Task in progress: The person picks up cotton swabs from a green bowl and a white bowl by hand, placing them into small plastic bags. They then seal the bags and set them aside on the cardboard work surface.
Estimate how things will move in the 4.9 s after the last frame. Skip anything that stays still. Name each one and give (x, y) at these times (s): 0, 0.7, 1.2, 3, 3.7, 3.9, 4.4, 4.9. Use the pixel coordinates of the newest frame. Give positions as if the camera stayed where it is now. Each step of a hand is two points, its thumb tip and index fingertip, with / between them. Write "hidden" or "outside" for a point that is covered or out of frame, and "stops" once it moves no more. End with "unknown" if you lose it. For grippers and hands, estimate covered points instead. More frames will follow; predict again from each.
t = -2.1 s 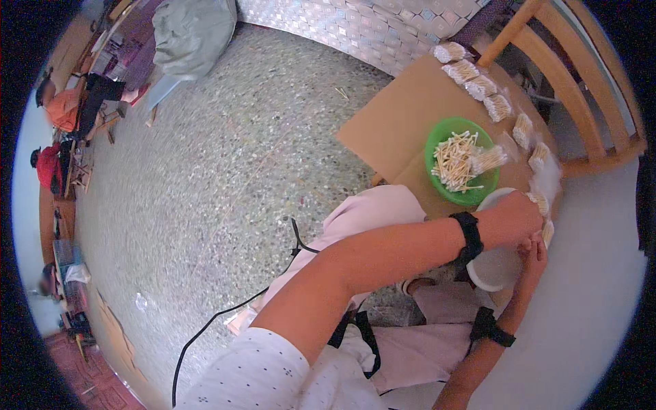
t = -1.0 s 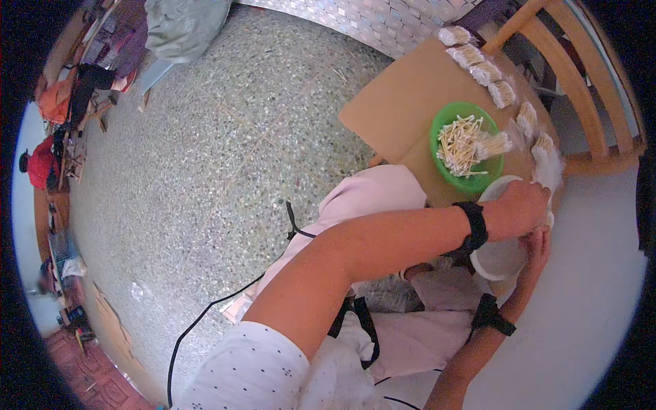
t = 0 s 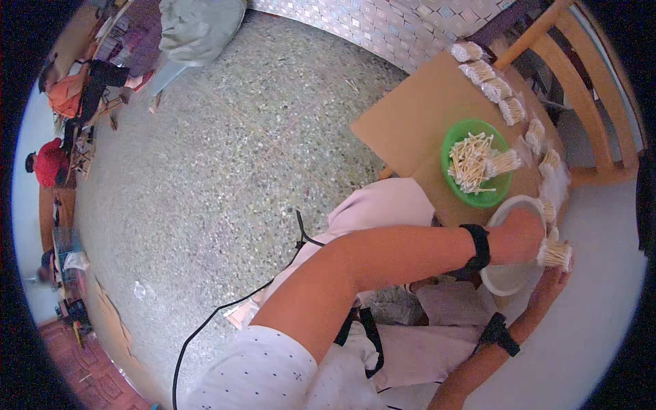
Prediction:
small clear plastic bag: (555, 253) (556, 238) hidden (530, 215) (524, 217) hidden hidden hidden
bunch of cotton swabs: (555, 253) hidden hidden (521, 216) (512, 238) (501, 246) (501, 246) (503, 240)
left hand: (530, 245)/(527, 239) (542, 259)/(544, 248) (555, 263)/(555, 255) (540, 220)/(544, 211) (533, 196)/(536, 184) (537, 204)/(540, 190) (544, 178)/(540, 171) (555, 219)/(552, 209)
right hand: (561, 263)/(569, 247) (535, 262)/(543, 248) (538, 250)/(544, 234) (502, 214)/(516, 197) (524, 215)/(529, 198) (526, 211)/(529, 198) (506, 215)/(513, 198) (506, 215)/(513, 206)

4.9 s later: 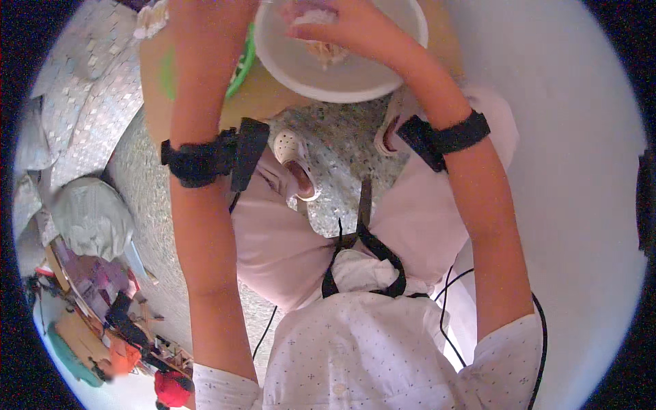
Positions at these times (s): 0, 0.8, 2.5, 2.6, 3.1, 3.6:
bunch of cotton swabs: (323, 43) (365, 46) (313, 41) (313, 41) (316, 34) (334, 27)
right hand: (293, 26)/(297, 8) (350, 21)/outside (319, 65)/(302, 9) (319, 63)/(301, 10) (329, 55)/(299, 17) (335, 37)/(318, 5)

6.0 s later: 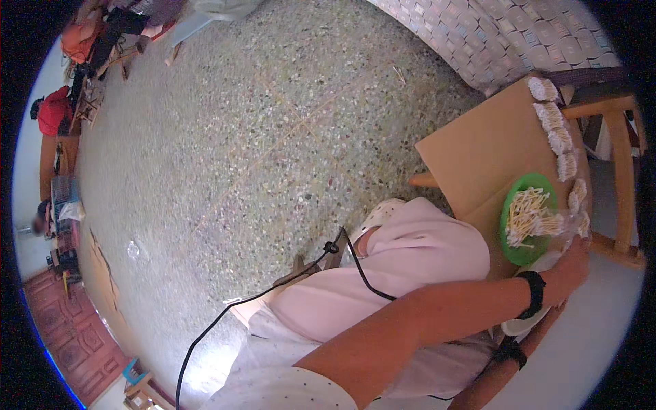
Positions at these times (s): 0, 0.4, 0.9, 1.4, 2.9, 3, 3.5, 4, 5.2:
small clear zip bag: hidden (572, 314) (559, 310) (552, 314) (555, 294) (554, 295) (557, 289) stops
bundle of cotton swabs: hidden (572, 314) hidden hidden hidden hidden hidden (554, 285) hidden
left hand: (571, 274)/(574, 261) (569, 289)/(575, 279) (554, 303)/(578, 293) (553, 304)/(555, 300) (553, 290)/(552, 282) (553, 288)/(552, 280) (557, 282)/(561, 275) (554, 274)/(556, 267) (554, 284)/(559, 270)
right hand: (551, 327)/(559, 320) (570, 310)/(575, 311) (567, 305)/(566, 292) (567, 310)/(561, 292) (555, 291)/(553, 285) (554, 289)/(551, 283) (551, 282)/(550, 276) stops

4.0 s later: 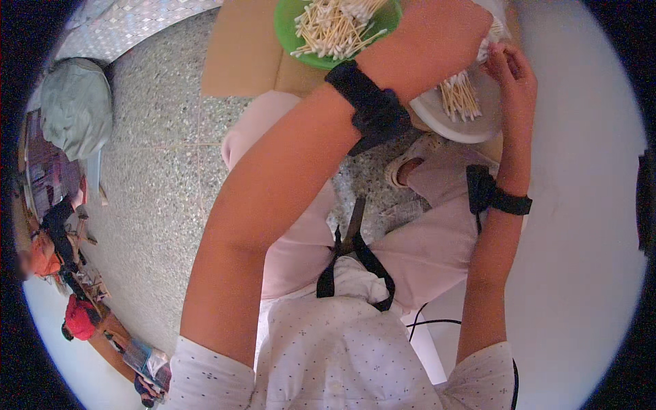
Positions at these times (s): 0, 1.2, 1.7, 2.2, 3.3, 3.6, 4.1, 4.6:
left hand: (472, 34)/(467, 25) (480, 42)/(470, 24) (480, 47)/(464, 31) (472, 46)/(455, 35) outside (531, 23)/(520, 23) outside (517, 46)/(511, 31)
right hand: (492, 48)/(490, 46) (486, 43)/(477, 47) (487, 41)/(473, 44) (482, 46)/(476, 50) (519, 45)/(463, 55) (559, 52)/(505, 16) (461, 29)/(489, 6) (459, 24)/(485, 12)

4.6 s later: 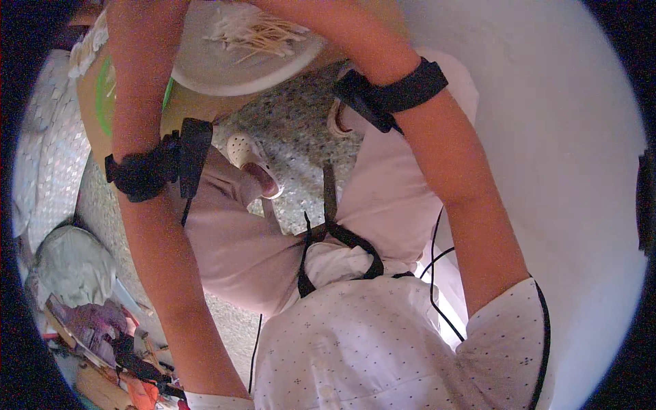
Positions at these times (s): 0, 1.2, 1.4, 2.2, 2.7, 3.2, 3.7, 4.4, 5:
small clear zip bag: hidden hidden hidden outside (205, 1) outside outside outside outside
bundle of cotton swabs: hidden (240, 16) (210, 17) (209, 13) (207, 13) outside outside outside (215, 19)
right hand: outside outside outside outside outside (208, 27)/outside (210, 31)/outside (228, 30)/outside (231, 52)/outside

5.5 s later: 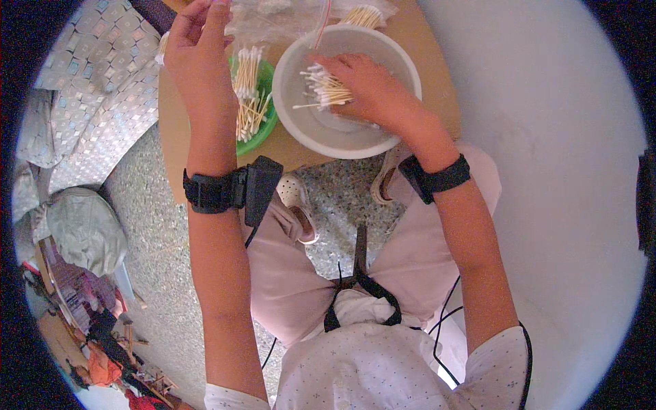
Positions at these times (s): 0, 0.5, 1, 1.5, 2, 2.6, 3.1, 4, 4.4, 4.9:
small clear zip bag: (279, 18) (269, 9) (250, 24) (276, 28) (276, 28) hidden hidden hidden hidden hidden
bundle of cotton swabs: (328, 86) (333, 98) (340, 94) stops
clear bag of cotton swabs: (363, 16) (363, 16) (363, 16) (363, 16) (362, 21) outside (340, 39) (290, 54) hidden hidden
left hand: (220, 5)/(216, 1) (204, 12)/(202, 9) (197, 19)/(182, 18) (249, 20)/(236, 10) (261, 23)/(251, 19) (345, 13)/outside (351, 46)/(357, 1) (277, 46)/(275, 32) (229, 41)/(233, 27) (202, 46)/(201, 37)
right hand: (334, 113)/(313, 59) (322, 89)/(322, 65) (330, 69)/(326, 48) (367, 31)/(372, 14) (367, 29)/(380, 21) (392, 0)/outside (384, 23)/(386, 6) (301, 45)/(295, 52) (271, 30)/(278, 34) (232, 41)/(236, 44)

